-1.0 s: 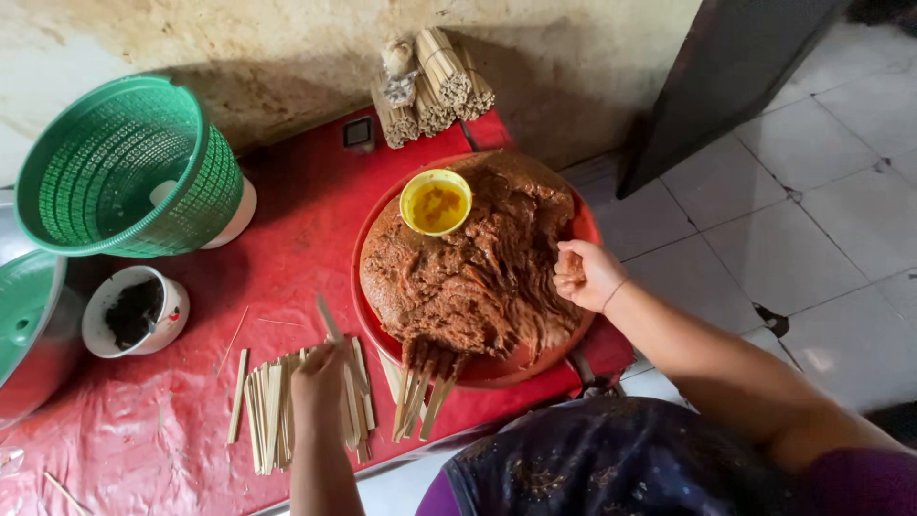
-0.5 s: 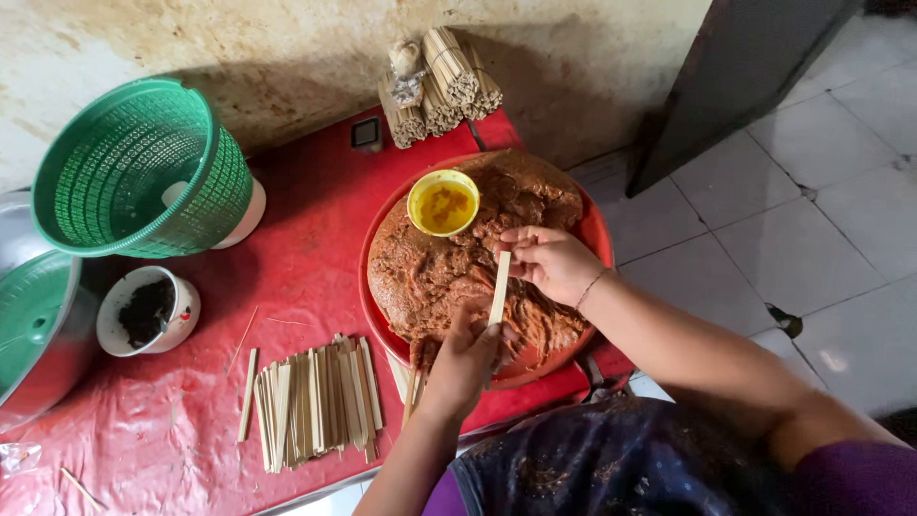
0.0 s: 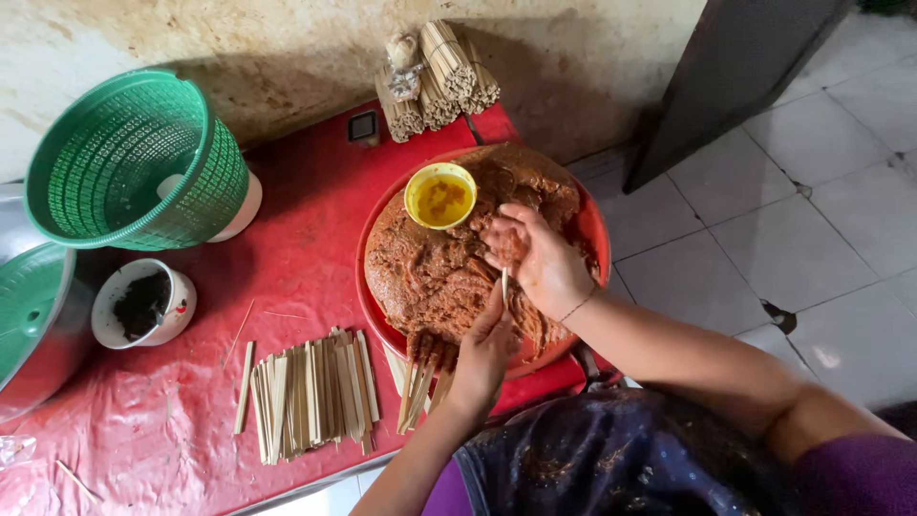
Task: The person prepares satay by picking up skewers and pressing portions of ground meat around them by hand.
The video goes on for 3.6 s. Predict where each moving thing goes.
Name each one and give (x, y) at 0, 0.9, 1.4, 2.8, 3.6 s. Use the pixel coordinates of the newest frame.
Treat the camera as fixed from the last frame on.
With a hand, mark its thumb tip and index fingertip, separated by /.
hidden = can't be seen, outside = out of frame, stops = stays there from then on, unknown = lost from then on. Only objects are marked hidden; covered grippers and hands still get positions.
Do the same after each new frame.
bunch of meat-wrapped satay skewers: (424, 373) (424, 373) (424, 373) (557, 368) outside
left hand: (509, 323)/(507, 295) (500, 336)/(499, 301) (465, 407)/(472, 394) (539, 417)/(542, 401) outside
right hand: (524, 225)/(501, 223) (538, 231)/(485, 257) (550, 250)/(543, 252) (613, 284)/(549, 313) outside

